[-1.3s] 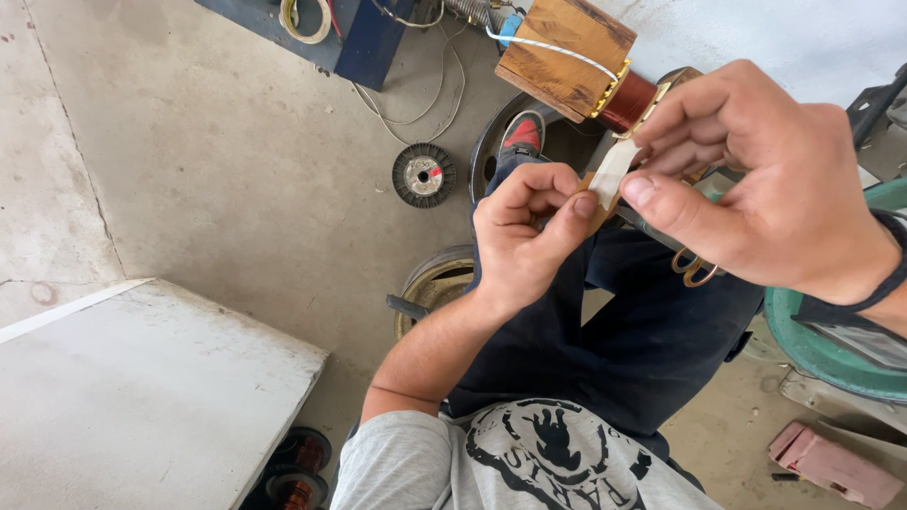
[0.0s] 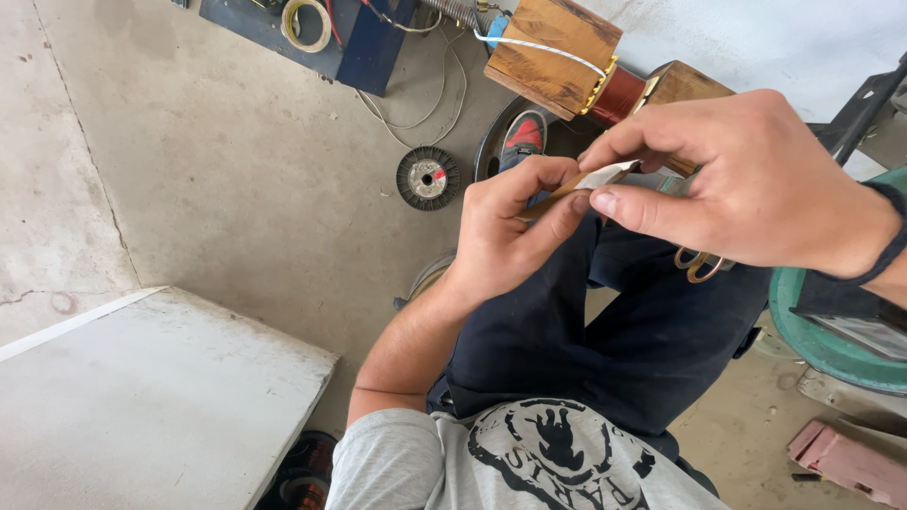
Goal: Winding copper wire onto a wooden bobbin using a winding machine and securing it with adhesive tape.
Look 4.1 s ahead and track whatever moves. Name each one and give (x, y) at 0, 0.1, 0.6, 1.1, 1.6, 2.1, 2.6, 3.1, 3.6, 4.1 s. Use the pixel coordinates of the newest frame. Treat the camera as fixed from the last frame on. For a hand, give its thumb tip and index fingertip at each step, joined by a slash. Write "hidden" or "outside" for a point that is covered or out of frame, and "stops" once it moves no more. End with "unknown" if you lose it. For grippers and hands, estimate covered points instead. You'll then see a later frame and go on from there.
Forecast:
brown paper strip with white adhesive tape: (592, 178) (581, 172) (573, 186) (593, 186) (606, 211) (619, 217) (601, 226) (583, 228) (553, 256) (546, 233)
left hand: (583, 193)/(574, 193) (571, 187)/(565, 183) (567, 192)/(563, 184) (577, 187)/(574, 181) (584, 206)/(586, 199) (598, 214)/(597, 205) (590, 226)/(587, 218) (574, 227)/(572, 219) (547, 262)/(538, 258) (539, 245)/(538, 243)
right hand: (605, 200)/(591, 169) (617, 199)/(598, 134) (654, 104)/(650, 44) (678, 96)/(645, 67) (674, 87)/(648, 66) (677, 87)/(649, 73) (677, 94)/(644, 78) (680, 94)/(651, 80) (646, 115)/(658, 72) (670, 110)/(667, 71)

